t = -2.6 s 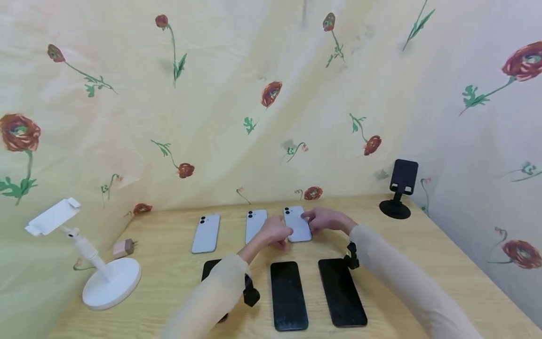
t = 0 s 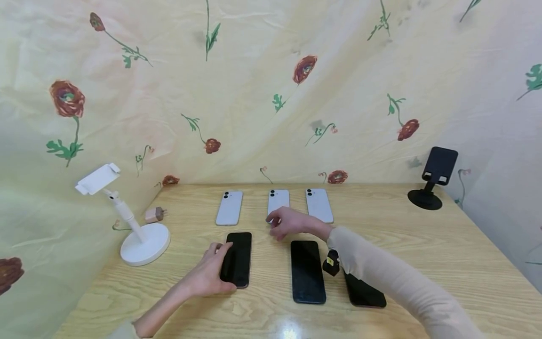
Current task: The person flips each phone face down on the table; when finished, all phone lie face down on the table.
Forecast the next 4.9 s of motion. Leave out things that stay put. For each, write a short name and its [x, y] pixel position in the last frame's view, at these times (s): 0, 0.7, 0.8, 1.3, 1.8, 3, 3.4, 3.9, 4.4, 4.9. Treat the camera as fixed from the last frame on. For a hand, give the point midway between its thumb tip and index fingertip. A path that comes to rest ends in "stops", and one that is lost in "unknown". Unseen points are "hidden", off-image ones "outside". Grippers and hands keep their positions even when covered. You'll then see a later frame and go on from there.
right hand: [277, 227] [266, 238] [263, 240] [258, 241] stops

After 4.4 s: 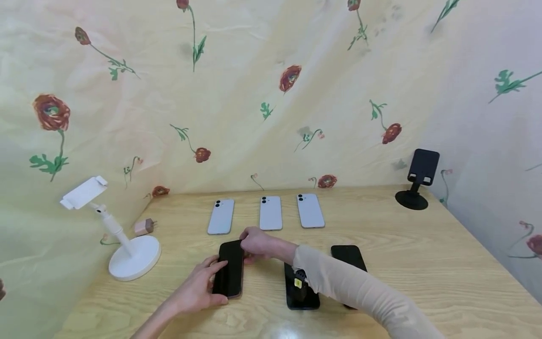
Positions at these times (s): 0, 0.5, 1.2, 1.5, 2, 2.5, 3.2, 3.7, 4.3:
pink phone: [229, 268] [229, 268] [226, 266] [224, 265] [217, 268] [215, 271] [211, 270] stops
left hand: [237, 280] [237, 280] [234, 276] [232, 275] [224, 270] [223, 267] [216, 268] stops
right hand: [249, 246] [250, 245] [245, 242] [239, 241] [232, 242] [228, 245] [223, 250] stops

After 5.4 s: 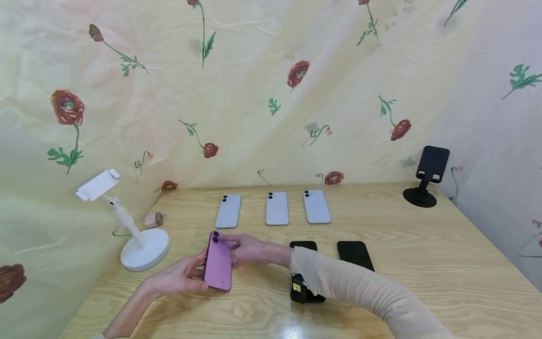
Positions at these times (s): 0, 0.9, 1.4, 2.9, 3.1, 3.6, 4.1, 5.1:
left hand: [222, 265] [218, 269] [217, 268] [221, 256] [242, 256] [286, 265] [309, 275] [315, 282]
right hand: [232, 249] [234, 254] [235, 255] [258, 260] [277, 251] [319, 238] [322, 242] [319, 247]

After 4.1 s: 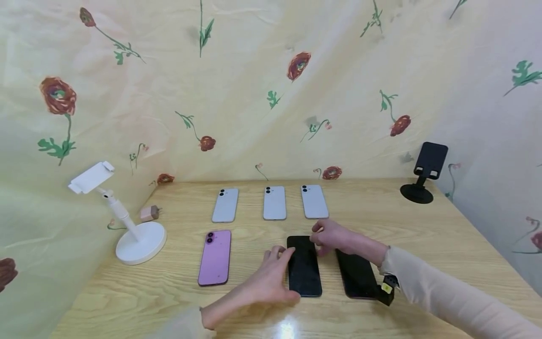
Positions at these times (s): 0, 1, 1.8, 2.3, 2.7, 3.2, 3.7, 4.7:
blue phone: [304, 266] [305, 267] [304, 266] [302, 264] [300, 263] [296, 263] [291, 260] [286, 262]
right hand: [320, 237] [317, 243] [317, 241] [316, 239] [313, 236] [308, 235] [303, 233] [298, 235]

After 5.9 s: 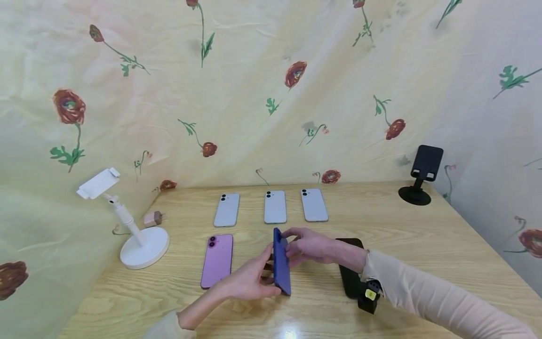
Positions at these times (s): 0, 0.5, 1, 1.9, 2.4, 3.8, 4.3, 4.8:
left hand: [289, 264] [284, 260] [277, 262] [275, 263] [276, 264] [277, 268] [308, 262] [343, 268]
right hand: [293, 244] [291, 252] [291, 253] [292, 254] [293, 254] [292, 254] [314, 243] [361, 227]

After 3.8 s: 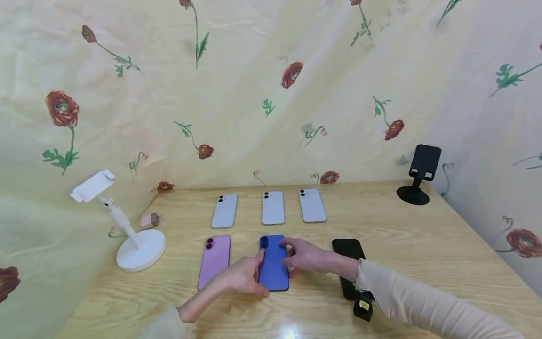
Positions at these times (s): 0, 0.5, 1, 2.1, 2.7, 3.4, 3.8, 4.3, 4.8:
left hand: [274, 270] [305, 264] [340, 270] [365, 275] [365, 278] [364, 276] [365, 276] [364, 275] [361, 273]
right hand: [290, 255] [311, 245] [359, 228] [367, 242] [365, 244] [366, 244] [365, 242] [365, 240] [363, 235]

